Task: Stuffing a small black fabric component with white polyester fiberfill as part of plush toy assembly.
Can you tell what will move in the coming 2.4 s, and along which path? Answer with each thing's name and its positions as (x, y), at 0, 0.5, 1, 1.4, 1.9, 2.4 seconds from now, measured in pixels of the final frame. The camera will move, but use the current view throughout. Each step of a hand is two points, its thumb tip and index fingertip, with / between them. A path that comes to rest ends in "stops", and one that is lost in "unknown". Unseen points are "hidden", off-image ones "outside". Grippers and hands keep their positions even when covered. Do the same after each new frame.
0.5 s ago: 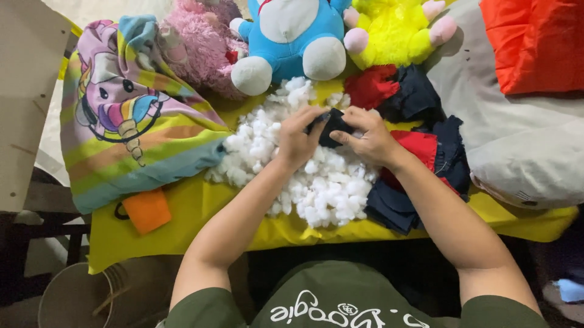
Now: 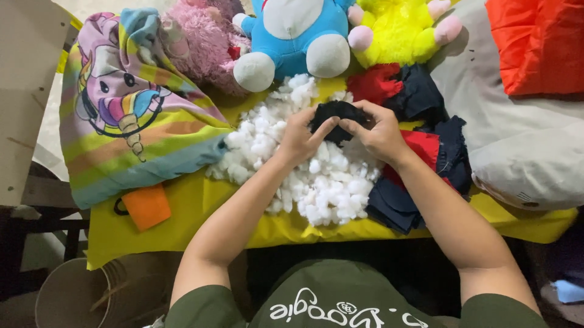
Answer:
small black fabric piece: (338, 121) (339, 120) (337, 119) (335, 122) (340, 119) (364, 108)
left hand: (333, 118)/(333, 116) (336, 125)/(334, 113) (335, 114)/(334, 116) (336, 116)/(332, 116) (345, 107)/(342, 103) (383, 93)/(373, 72)
right hand: (339, 121)/(342, 110) (336, 126)/(343, 114) (337, 125)/(347, 112) (348, 114)/(349, 112) (349, 117)/(352, 107) (376, 99)/(374, 105)

